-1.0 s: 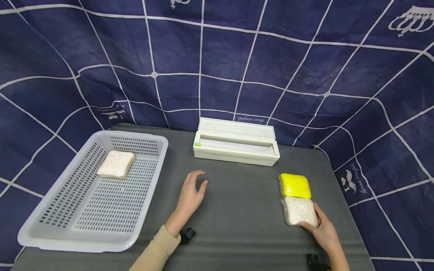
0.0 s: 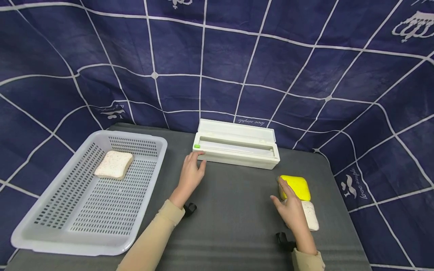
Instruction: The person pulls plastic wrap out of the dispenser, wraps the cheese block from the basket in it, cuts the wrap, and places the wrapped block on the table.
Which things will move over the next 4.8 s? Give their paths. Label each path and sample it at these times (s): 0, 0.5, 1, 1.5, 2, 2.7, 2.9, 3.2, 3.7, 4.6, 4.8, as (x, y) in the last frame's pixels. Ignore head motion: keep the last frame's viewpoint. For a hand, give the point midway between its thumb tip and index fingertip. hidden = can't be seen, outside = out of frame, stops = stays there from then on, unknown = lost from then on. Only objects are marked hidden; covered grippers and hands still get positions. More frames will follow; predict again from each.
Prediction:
clear plastic wrap sheet: hidden hidden hidden hidden (238, 146) (240, 144) (241, 143) (243, 139) (247, 133) (251, 123) (253, 121)
left hand: (201, 158) (200, 148) (204, 149) (205, 146) (207, 145) (206, 138) (206, 134) (207, 125) (207, 116) (208, 94) (208, 90)
right hand: (277, 190) (268, 161) (269, 151) (266, 150) (268, 148) (272, 145) (276, 143) (282, 136) (290, 128) (306, 111) (310, 108)

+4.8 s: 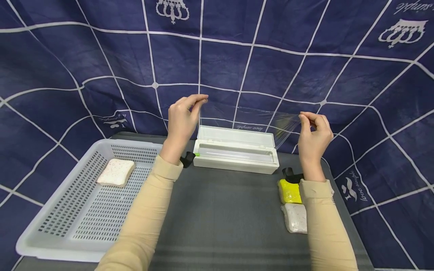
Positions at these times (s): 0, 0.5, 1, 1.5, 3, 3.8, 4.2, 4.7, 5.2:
clear plastic wrap sheet: (248, 126) (252, 123) (250, 140) (244, 167) (236, 202) (234, 202) stops
left hand: (204, 97) (202, 92) (195, 121) (190, 165) (189, 237) (189, 239) (190, 234) (191, 233) (189, 236)
right hand: (302, 112) (312, 110) (316, 141) (311, 187) (279, 240) (274, 240) stops

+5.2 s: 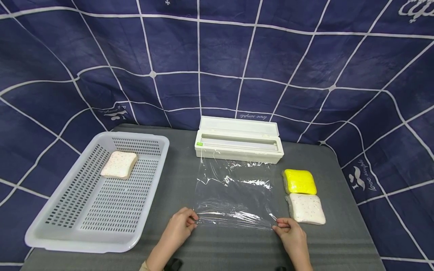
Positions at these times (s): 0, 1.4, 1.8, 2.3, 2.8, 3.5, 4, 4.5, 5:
white speckled cheese block with browned side: (119, 165) (119, 165) (119, 165) (121, 164) (122, 164) (122, 161) (138, 142) (199, 160) (234, 181)
left hand: (192, 228) (174, 212) (111, 170) (98, 160) (108, 165) (105, 164) (124, 148) (188, 164) (226, 183)

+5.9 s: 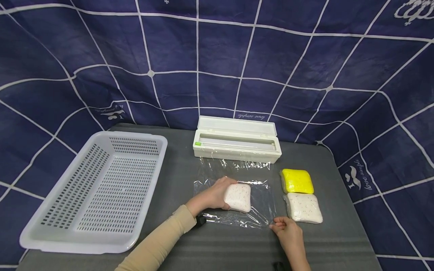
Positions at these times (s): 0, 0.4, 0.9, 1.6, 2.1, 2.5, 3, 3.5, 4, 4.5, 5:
clear plastic wrap sheet: (236, 193) (236, 193) (234, 193) (234, 193) (235, 192) (234, 191) (234, 190) (235, 188) (235, 186) stops
left hand: (230, 199) (230, 200) (208, 200) (193, 229) (193, 222) (194, 217) (195, 216) (193, 212) (193, 207) (195, 202) (194, 203)
right hand: (273, 228) (273, 228) (273, 228) (275, 229) (271, 230) (271, 234) (271, 233) (274, 227) (275, 217) (274, 210) (272, 208)

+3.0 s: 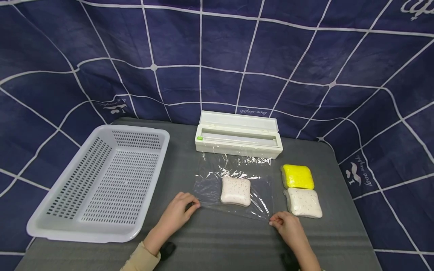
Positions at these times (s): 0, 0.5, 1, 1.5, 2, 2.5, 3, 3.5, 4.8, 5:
left hand: (196, 209) (195, 206) (195, 201) (196, 196) (195, 197) (196, 197) (192, 194) (209, 202) (215, 208) (214, 207)
right hand: (270, 227) (273, 221) (275, 212) (274, 205) (272, 203) (270, 205) (272, 202) (262, 206) (249, 208) (249, 208)

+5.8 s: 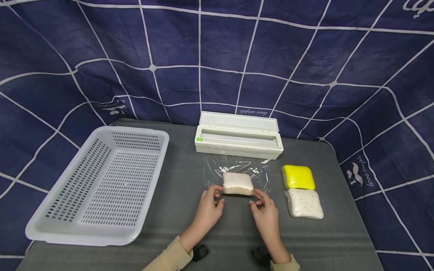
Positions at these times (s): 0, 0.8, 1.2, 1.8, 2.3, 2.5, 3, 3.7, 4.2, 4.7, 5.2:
white speckled cheese block with browned side: (238, 184) (239, 169) (238, 165) stops
clear plastic wrap sheet: (237, 172) (240, 166) (239, 163) stops
green slide cutter: (199, 139) (199, 139) (199, 139) (199, 139) (199, 139) (199, 139) (199, 139) (198, 140) (198, 140) (202, 142) (227, 143)
left hand: (220, 197) (224, 165) (223, 157) (223, 154) (221, 152) (210, 143) (200, 139) (200, 142) stops
right hand: (252, 198) (252, 169) (251, 161) (251, 157) (251, 155) (250, 151) (215, 141) (198, 141) (198, 141) (202, 142) (226, 144)

